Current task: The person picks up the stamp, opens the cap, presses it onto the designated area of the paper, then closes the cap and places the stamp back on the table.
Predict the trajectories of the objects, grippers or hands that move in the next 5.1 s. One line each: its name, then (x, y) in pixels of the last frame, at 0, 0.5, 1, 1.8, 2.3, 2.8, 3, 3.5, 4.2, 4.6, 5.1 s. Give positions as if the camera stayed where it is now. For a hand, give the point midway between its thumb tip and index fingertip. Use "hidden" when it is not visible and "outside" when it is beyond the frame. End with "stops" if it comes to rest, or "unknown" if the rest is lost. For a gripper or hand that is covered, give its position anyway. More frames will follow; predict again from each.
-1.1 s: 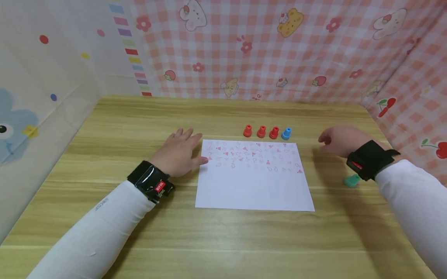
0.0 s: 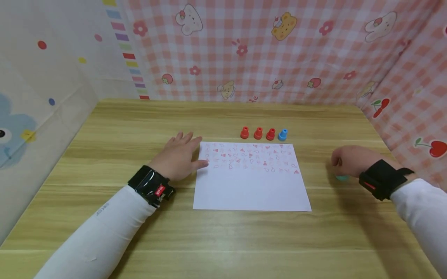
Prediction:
mint green stamp: (342, 177) (312, 156) (276, 143) (232, 151) (228, 153) (226, 152) (226, 153) (225, 154) (224, 154) (224, 154) (226, 149)
mint green stamp cap: hidden hidden hidden (228, 152) (223, 153) (221, 152) (221, 153) (220, 154) (219, 154) (219, 154) (207, 143)
right hand: (329, 168) (304, 155) (270, 143) (230, 149) (226, 151) (224, 153) (224, 153) (223, 154) (223, 154) (223, 153) (224, 148)

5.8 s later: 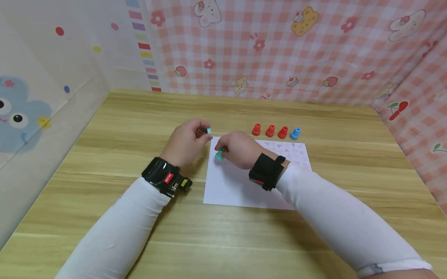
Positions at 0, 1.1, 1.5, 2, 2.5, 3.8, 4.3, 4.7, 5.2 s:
mint green stamp: (219, 155) (218, 159) (218, 158) (217, 159) (217, 159) (221, 151) (236, 139) (232, 142) (232, 143)
mint green stamp cap: (209, 131) (210, 132) (210, 133) (211, 133) (211, 133) (210, 133) (220, 138) (225, 142) (226, 143)
left hand: (211, 132) (212, 133) (212, 134) (213, 134) (213, 135) (213, 135) (222, 140) (227, 144) (228, 145)
right hand: (218, 152) (215, 157) (216, 157) (216, 157) (216, 157) (220, 149) (236, 138) (234, 142) (234, 143)

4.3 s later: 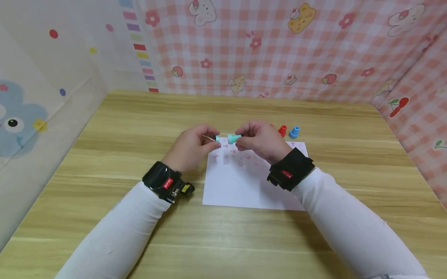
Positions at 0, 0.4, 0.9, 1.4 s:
left hand: (219, 140) (225, 145) stops

